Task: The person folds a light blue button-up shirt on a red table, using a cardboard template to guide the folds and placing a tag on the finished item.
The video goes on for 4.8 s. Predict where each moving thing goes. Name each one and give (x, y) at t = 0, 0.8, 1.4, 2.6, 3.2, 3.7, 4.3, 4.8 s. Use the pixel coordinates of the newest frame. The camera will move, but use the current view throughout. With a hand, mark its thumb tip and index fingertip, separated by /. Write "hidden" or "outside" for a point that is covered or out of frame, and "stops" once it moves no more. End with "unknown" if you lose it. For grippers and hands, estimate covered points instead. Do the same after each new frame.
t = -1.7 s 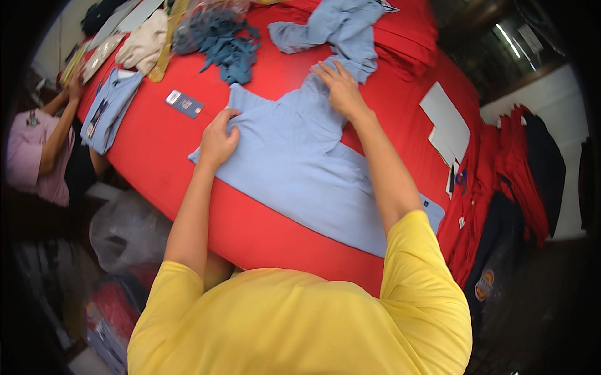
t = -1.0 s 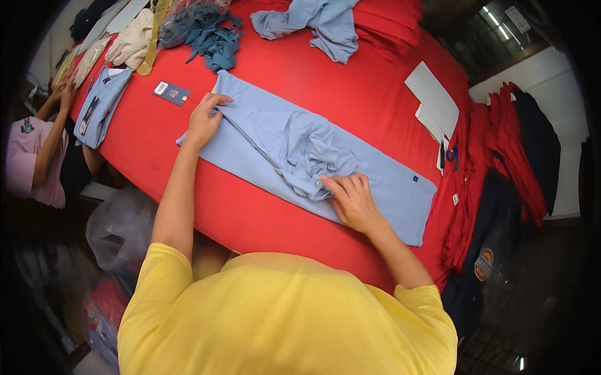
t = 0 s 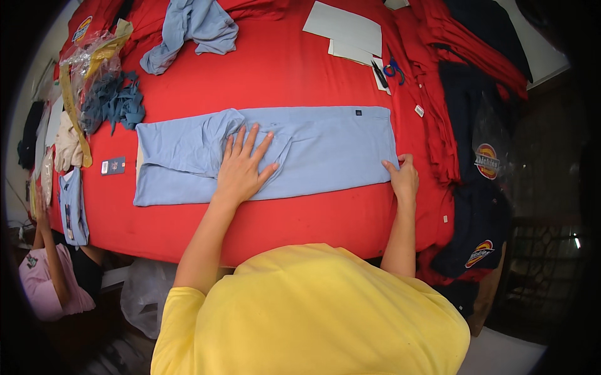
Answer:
light blue button-up shirt: (268, 153) (226, 157) (227, 159) (224, 163) (172, 163) (209, 166) (267, 141) (265, 132)
left hand: (274, 165)/(269, 135) (235, 148)/(230, 132) (261, 128)/(266, 116) (292, 156)/(280, 143) (136, 163)/(128, 161) (166, 165)/(163, 171) (242, 182)/(240, 189) (248, 182)/(238, 177)
right hand: (386, 163)/(400, 160) (259, 177)/(257, 155) (322, 138)/(316, 131) (308, 167)/(301, 153) (282, 185)/(270, 172) (246, 142)/(251, 123) (243, 155)/(238, 124) (288, 140)/(287, 120)

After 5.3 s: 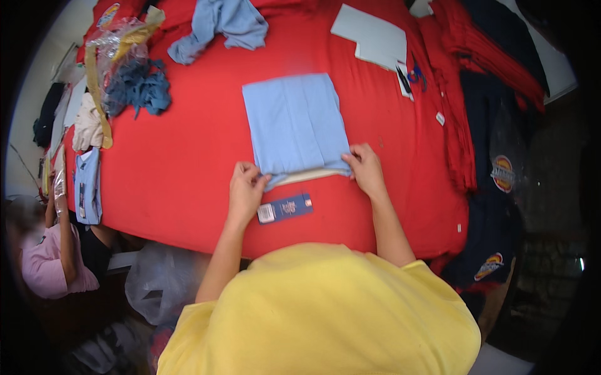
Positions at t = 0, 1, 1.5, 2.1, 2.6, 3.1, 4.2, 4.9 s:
light blue button-up shirt: (296, 128) (296, 132) (298, 154) (276, 175) (242, 186) (104, 177) (104, 191) (104, 191)
light blue button-up shirt: (221, 25) (221, 25) (221, 25) (221, 25) (221, 25) (221, 25) (215, 128) (208, 197)
left hand: (268, 179)/(262, 177) (266, 177)/(252, 176) (214, 145)/(227, 132) (237, 116)/(237, 122) (213, 142)/(212, 136) (100, 148)/(100, 141) (243, 180)/(240, 155) (76, 249)/(80, 231)
right hand: (346, 157)/(350, 150) (344, 161)/(355, 159) (387, 132)/(372, 120) (321, 117)/(325, 106) (297, 142)/(290, 125) (143, 159)/(139, 140) (234, 193)/(210, 149) (441, 131)/(436, 103)

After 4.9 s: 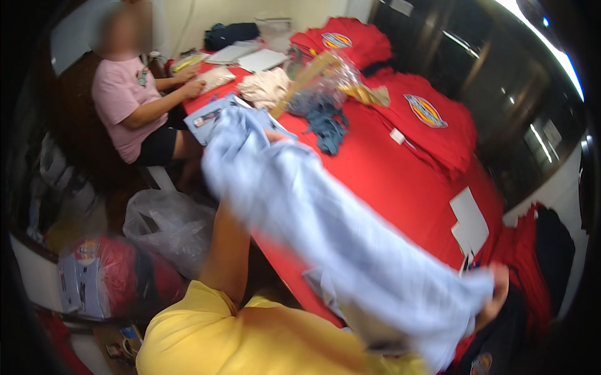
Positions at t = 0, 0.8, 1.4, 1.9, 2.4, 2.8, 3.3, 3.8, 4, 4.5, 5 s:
light blue button-up shirt: (343, 234) (364, 219) (339, 235) (395, 194) (390, 264) (366, 260) (369, 243) (347, 267) (339, 314) (448, 135) (365, 241)
left hand: (244, 151)/(266, 152) (336, 192)/(333, 178) (305, 230)/(302, 219) (343, 119)/(347, 113) (278, 110)/(281, 107) (312, 76)/(326, 66) (299, 204)/(284, 199) (208, 210)/(241, 199) (224, 170)/(256, 160) outside (257, 217)/(263, 205)
right hand: (475, 286)/(481, 271) (388, 283)/(396, 279) (392, 236)/(397, 228) (491, 226)/(491, 222) (467, 372)/(473, 371) (487, 329)/(489, 328) (416, 338)/(416, 341) (446, 352)/(460, 342) (470, 371)/(481, 360) (552, 277)/(557, 259) (410, 342)/(417, 333)

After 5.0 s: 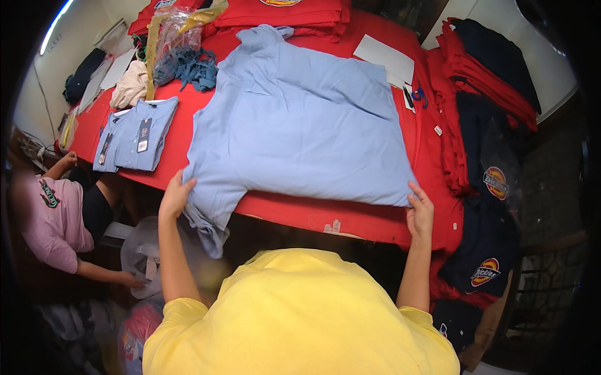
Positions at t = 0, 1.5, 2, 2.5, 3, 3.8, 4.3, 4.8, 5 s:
light blue button-up shirt: (300, 131) (293, 147) (298, 142) (298, 142) (299, 147) (307, 140) (299, 138) (294, 140) (307, 134)
left hand: (194, 178)/(193, 166) (183, 182)/(174, 172) (216, 149)/(209, 136) (218, 71)/(223, 71) (222, 72)/(216, 73) (241, 60)/(228, 63) (224, 73)/(220, 71) (220, 71)/(214, 73) (228, 69)/(222, 71)
right hand: (409, 194)/(410, 182) (406, 232)/(412, 225) (387, 180)/(402, 171) (392, 146)/(391, 142) (392, 102)/(391, 98) (400, 75)/(401, 74) (341, 69)/(343, 67) (352, 64)/(353, 67) (364, 65)/(364, 68)

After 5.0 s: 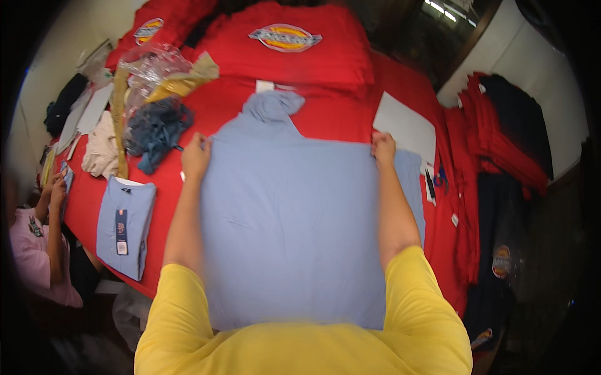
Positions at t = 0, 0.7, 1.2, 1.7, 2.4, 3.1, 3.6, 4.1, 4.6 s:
light blue button-up shirt: (296, 220) (289, 220) (286, 238) (278, 243) (295, 245) (281, 232) stops
left hand: (197, 146)/(191, 148) (196, 156)/(188, 150) (170, 180)/(161, 177) (165, 266)/(157, 269) (164, 289)/(154, 279) (197, 237)/(190, 223) (202, 215)/(193, 201) (182, 185)/(175, 181) (159, 186)/(159, 187)
right hand: (361, 132)/(361, 136) (398, 186)/(398, 190) (428, 323)/(428, 323) (400, 316)/(408, 318) (397, 326)/(405, 322) (376, 256)/(389, 240) (359, 230)/(372, 212) (358, 232)/(373, 214) (387, 198)/(391, 194)

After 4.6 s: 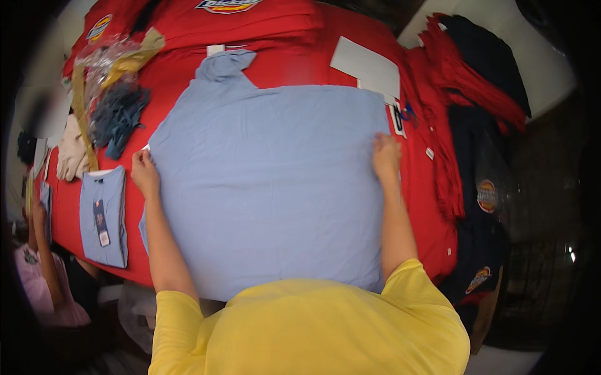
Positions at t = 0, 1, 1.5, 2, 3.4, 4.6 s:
light blue button-up shirt: (268, 183) (252, 188) (248, 190) (250, 189) (262, 195) (262, 195)
black thread snips: (397, 117) (175, 138) (165, 146) (189, 131) hidden (425, 162)
left hand: (144, 151)/(145, 153) (155, 146)/(157, 148) (156, 145)/(157, 147) (154, 146)/(157, 148) (134, 263)/(129, 262) (138, 262)/(129, 259)
right hand: (375, 142)/(379, 138) (183, 143)/(183, 132) (173, 148)/(172, 139) (201, 134)/(197, 123) (416, 164)/(423, 156) (377, 89)/(375, 81)

